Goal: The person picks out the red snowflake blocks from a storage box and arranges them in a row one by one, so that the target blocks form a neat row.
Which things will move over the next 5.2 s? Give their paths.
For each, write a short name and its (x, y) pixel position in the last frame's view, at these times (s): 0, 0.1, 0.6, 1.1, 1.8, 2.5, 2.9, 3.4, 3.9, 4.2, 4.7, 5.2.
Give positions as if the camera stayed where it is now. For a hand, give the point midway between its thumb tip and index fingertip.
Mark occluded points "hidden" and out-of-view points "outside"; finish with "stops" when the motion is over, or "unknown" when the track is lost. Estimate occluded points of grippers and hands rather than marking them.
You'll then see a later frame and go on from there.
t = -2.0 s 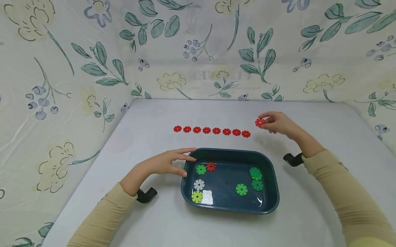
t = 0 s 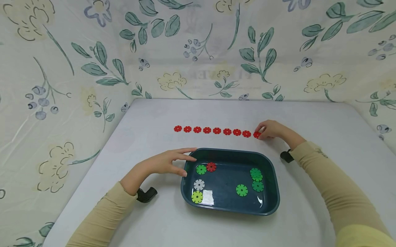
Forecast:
red snowflake block: (211, 167) (211, 167) (211, 167) (211, 167) (211, 167) (212, 171) (211, 176) (209, 175) (216, 154) (233, 133) (263, 119) (268, 130)
right hand: (253, 136) (253, 135) (252, 126) (226, 141) (208, 168) (207, 174) (206, 178) (204, 176) (211, 154) (228, 133) (259, 119) (264, 130)

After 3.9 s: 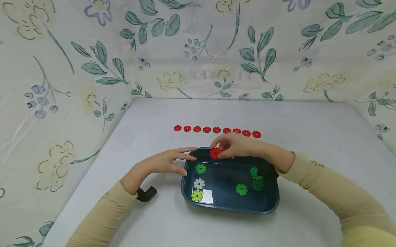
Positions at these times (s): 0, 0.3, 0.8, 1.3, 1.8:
red snowflake block: (216, 153) (233, 132) (263, 119) (268, 130) (267, 134)
right hand: (211, 153) (228, 133) (259, 119) (264, 130) (263, 135)

